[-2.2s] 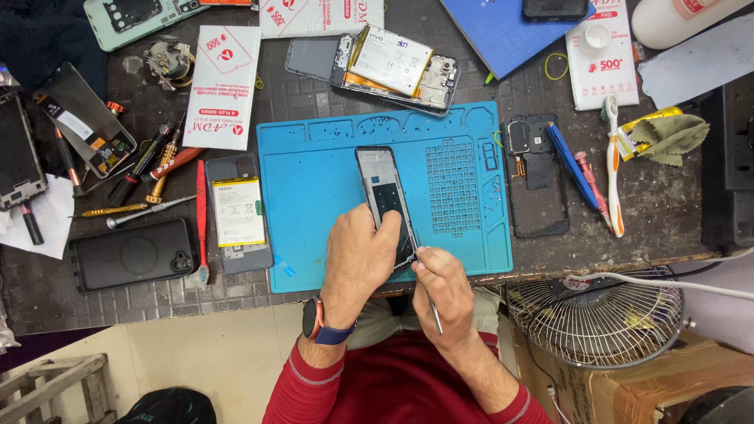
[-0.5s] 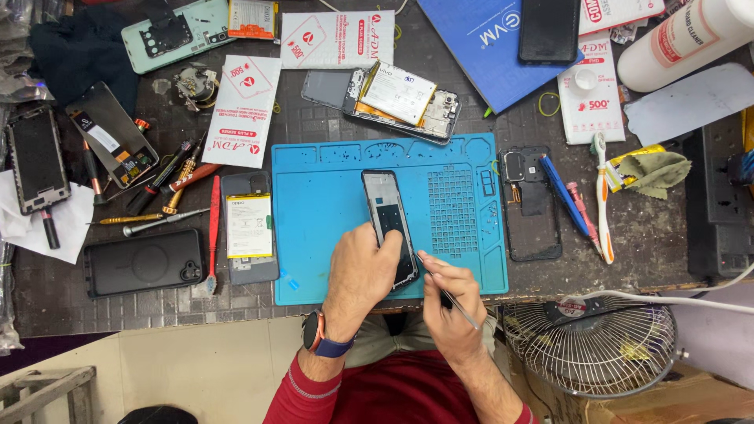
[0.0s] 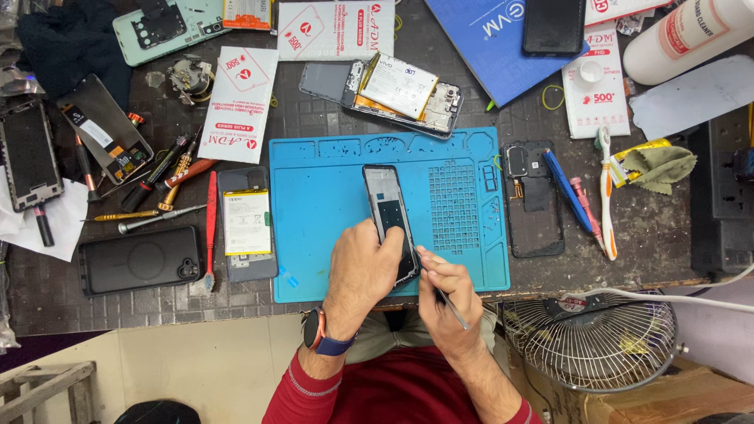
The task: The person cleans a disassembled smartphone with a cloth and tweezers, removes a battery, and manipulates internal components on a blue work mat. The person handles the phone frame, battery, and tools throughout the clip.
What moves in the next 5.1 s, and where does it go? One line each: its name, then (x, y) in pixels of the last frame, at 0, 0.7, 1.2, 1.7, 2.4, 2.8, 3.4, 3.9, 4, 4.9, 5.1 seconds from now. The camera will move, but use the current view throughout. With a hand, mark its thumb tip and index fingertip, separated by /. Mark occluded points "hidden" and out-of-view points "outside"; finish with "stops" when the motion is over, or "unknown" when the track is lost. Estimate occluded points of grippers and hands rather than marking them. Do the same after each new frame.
disassembled smartphone frame: (391, 224) (391, 222) (392, 220) (393, 218) (392, 219) (391, 221) (391, 222) (391, 223) (393, 226) (399, 267) (419, 288)
metal tweezers: (448, 299) (440, 303) (440, 300) (441, 299) (442, 298) (441, 292) (442, 289) (446, 284) (474, 290) (475, 257) (487, 248)
left hand: (395, 237)/(387, 247) (395, 226)/(389, 250) (397, 225)/(389, 248) (399, 225)/(393, 252) (397, 226)/(391, 252) (398, 229)/(392, 257) (396, 227)/(391, 253) (396, 231)/(391, 256) (396, 230)/(391, 253) (428, 275)/(423, 253) (435, 300)/(435, 270)
right hand: (422, 270)/(432, 274) (420, 269)/(428, 276) (420, 268)/(429, 275) (419, 266)/(427, 272) (419, 266)/(429, 272) (419, 264)/(429, 272) (421, 263)/(432, 271) (422, 260)/(433, 264) (442, 267)/(464, 270) (458, 263)/(442, 265) (468, 256)/(460, 251)

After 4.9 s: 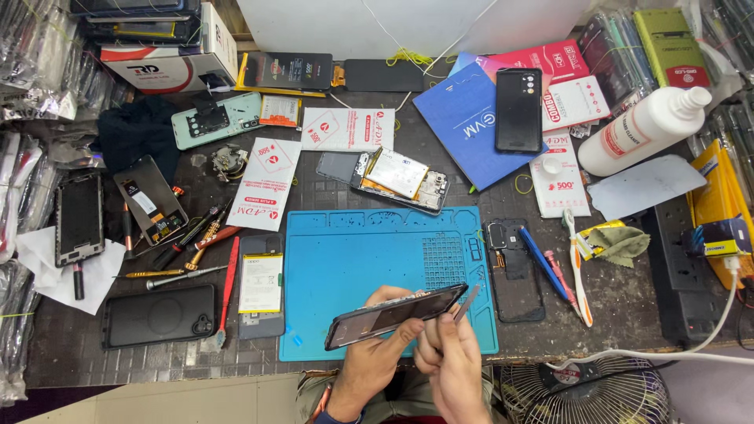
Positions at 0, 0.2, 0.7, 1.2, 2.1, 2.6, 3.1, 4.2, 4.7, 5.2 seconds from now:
disassembled smartphone frame: (396, 316) (414, 335) (390, 277) (386, 280) (388, 278) (386, 278) (388, 280) (397, 294) (388, 283) (320, 311)
metal tweezers: (463, 309) (473, 300) (466, 266) (479, 285) (438, 299) (414, 289) (457, 281) (459, 304) (478, 302) (469, 305)
left hand: (420, 321)/(416, 302) (427, 344)/(426, 316) (363, 285)/(360, 268) (367, 287)/(362, 270) (364, 278)/(360, 264) (362, 277)/(358, 263) (364, 279)/(360, 265) (386, 286)/(378, 280) (376, 282)/(374, 277) (326, 313)/(306, 318)
right hand: (449, 313)/(435, 316) (457, 307)/(450, 303) (454, 277)/(444, 275) (462, 290)/(463, 277) (433, 305)/(429, 289) (419, 294)/(409, 282) (452, 284)/(453, 283) (448, 304)/(452, 296) (475, 307)/(463, 281) (465, 305)/(457, 284)

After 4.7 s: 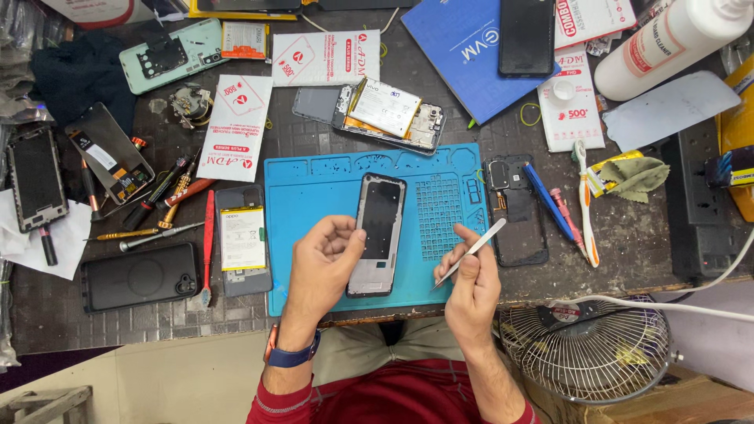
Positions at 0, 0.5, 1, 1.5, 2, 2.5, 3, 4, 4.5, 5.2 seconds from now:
disassembled smartphone frame: (376, 234) (297, 266) (343, 251) (351, 240) (370, 237) (368, 237) (342, 241) (291, 254) (317, 253) (325, 258)
metal tweezers: (472, 250) (468, 254) (462, 257) (532, 237) (617, 207) (602, 214) (586, 222) stops
left hand: (362, 233)/(360, 228) (304, 267)/(281, 274) (325, 263)/(329, 270) (334, 253)/(324, 246) (351, 240)/(348, 230) (348, 241)/(347, 233) (314, 232)/(331, 219) (306, 256)/(333, 221) (324, 244)/(345, 216) (336, 244)/(351, 234)
right hand: (470, 255)/(457, 230) (458, 254)/(450, 233) (453, 257)/(446, 236) (523, 253)/(520, 226) (612, 232)/(624, 211) (585, 235)/(597, 223) (558, 237)/(574, 233) (584, 231)/(595, 233) (584, 254)/(603, 252) (430, 287)/(441, 274)

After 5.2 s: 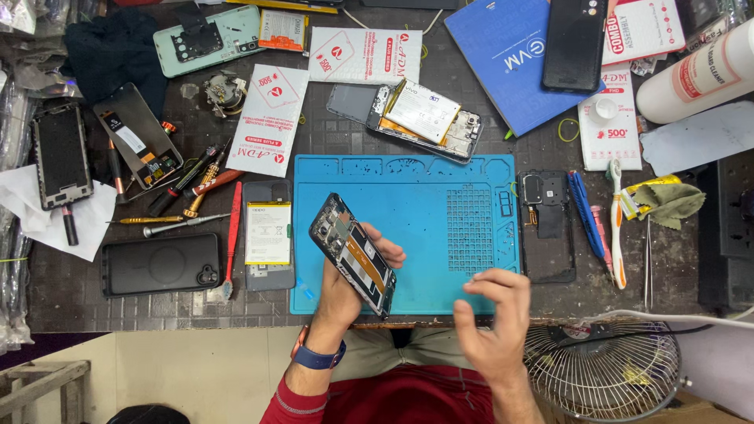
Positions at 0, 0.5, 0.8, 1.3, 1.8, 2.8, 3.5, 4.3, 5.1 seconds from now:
disassembled smartphone frame: (353, 256) (405, 256) (436, 285) (416, 264) (407, 256) (407, 258) (412, 251) stops
white battery with yellow edges and green tab: (267, 233) (267, 233) (267, 233) (267, 233) (257, 227) (334, 242) (438, 267) (443, 269) (444, 270)
left hand: (365, 242)/(379, 234) (375, 255)/(384, 247) (396, 276)/(405, 269) (300, 235)/(268, 222) (269, 229)/(255, 227) (294, 247)/(300, 237) (402, 269)/(404, 263) (419, 281)/(420, 261) (429, 287)/(416, 268)
right hand: (456, 295)/(469, 283) (422, 299)/(448, 263) (436, 310)/(448, 298) (434, 290)/(434, 281) (425, 290)/(422, 276) (423, 289)/(422, 276) (456, 270)/(453, 265) (465, 271)/(458, 265) (465, 270)/(459, 268)

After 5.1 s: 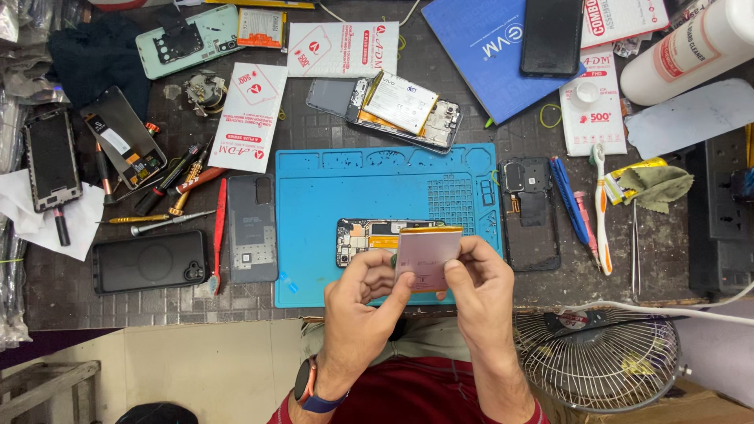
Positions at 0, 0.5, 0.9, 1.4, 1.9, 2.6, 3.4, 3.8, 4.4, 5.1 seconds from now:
white battery with yellow edges and green tab: (426, 260) (428, 263) (435, 265) (438, 267) (440, 268) (434, 256) (417, 242) (417, 242) (415, 240) (423, 241)
left hand: (409, 278)/(397, 259) (410, 277)/(399, 257) (413, 280)/(402, 261) (415, 282)/(404, 263) (414, 281)/(405, 263) (410, 275)/(408, 255) (391, 261)/(398, 245) (405, 262)/(405, 253) (396, 256)/(405, 249) (394, 256)/(388, 223)
right hand: (448, 260)/(442, 258) (449, 261)/(445, 258) (455, 260)/(446, 253) (457, 268)/(453, 247) (461, 267)/(466, 268) (452, 257)/(453, 248) (427, 270)/(427, 241) (427, 269)/(425, 244) (426, 267)/(426, 241) (436, 266)/(431, 248)

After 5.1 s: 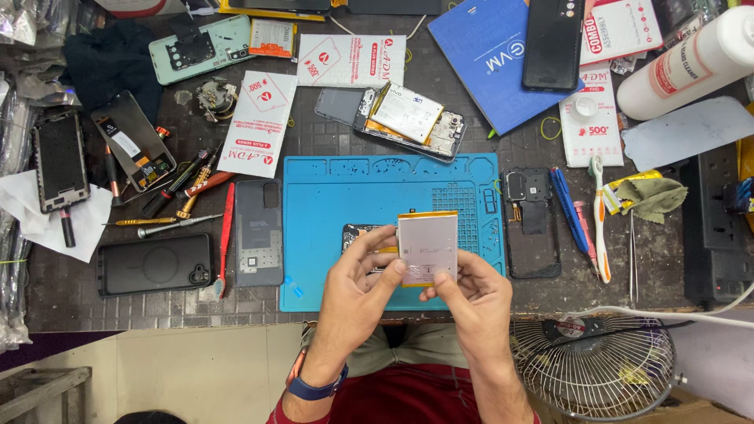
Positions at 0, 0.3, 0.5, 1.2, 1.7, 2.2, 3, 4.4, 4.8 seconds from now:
white battery with yellow edges and green tab: (428, 249) (426, 256) (426, 256) (432, 254) (433, 255) (427, 257) (439, 266) (432, 256) (438, 260)
left hand: (400, 263)/(394, 230) (394, 259)/(400, 250) (394, 263)/(401, 255) (392, 262)/(402, 253) (402, 267)/(406, 256) (397, 261)/(403, 258) (405, 270)/(421, 265) (433, 287)/(440, 289) (443, 293)/(448, 293)
right hand: (439, 274)/(434, 256) (441, 278)/(436, 260) (441, 278)/(435, 260) (442, 272)/(439, 258) (443, 272)/(441, 260) (435, 278)/(439, 261) (458, 271)/(438, 261) (456, 289)/(420, 243) (465, 289)/(426, 253)

